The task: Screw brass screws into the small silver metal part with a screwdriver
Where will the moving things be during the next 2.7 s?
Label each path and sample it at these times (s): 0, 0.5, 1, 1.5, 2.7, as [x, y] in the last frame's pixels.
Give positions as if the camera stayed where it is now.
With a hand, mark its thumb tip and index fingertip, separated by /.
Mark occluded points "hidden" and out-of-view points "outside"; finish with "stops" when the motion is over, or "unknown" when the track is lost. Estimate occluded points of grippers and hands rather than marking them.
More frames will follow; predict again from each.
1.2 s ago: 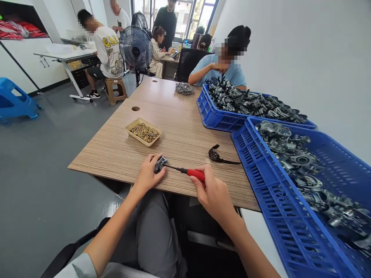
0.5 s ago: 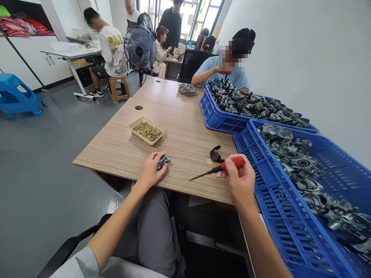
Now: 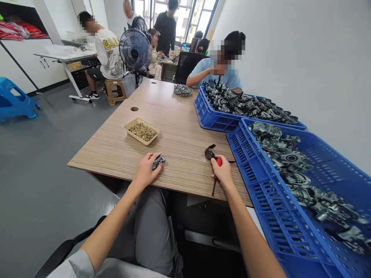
red-handled screwdriver: [217, 171] [223, 173] [221, 173] [219, 172] [176, 161]
small silver metal part: [158, 161] [158, 162] [159, 162] [160, 162] [169, 160]
left hand: [160, 164]/[162, 154] [160, 164]/[162, 154] [162, 164]/[163, 154] [163, 163]/[164, 155] [151, 154]/[157, 153]
right hand: [208, 158]/[212, 158] [217, 157]/[219, 159] [214, 158]/[217, 159] [214, 157]/[215, 156] [164, 164]/[171, 158]

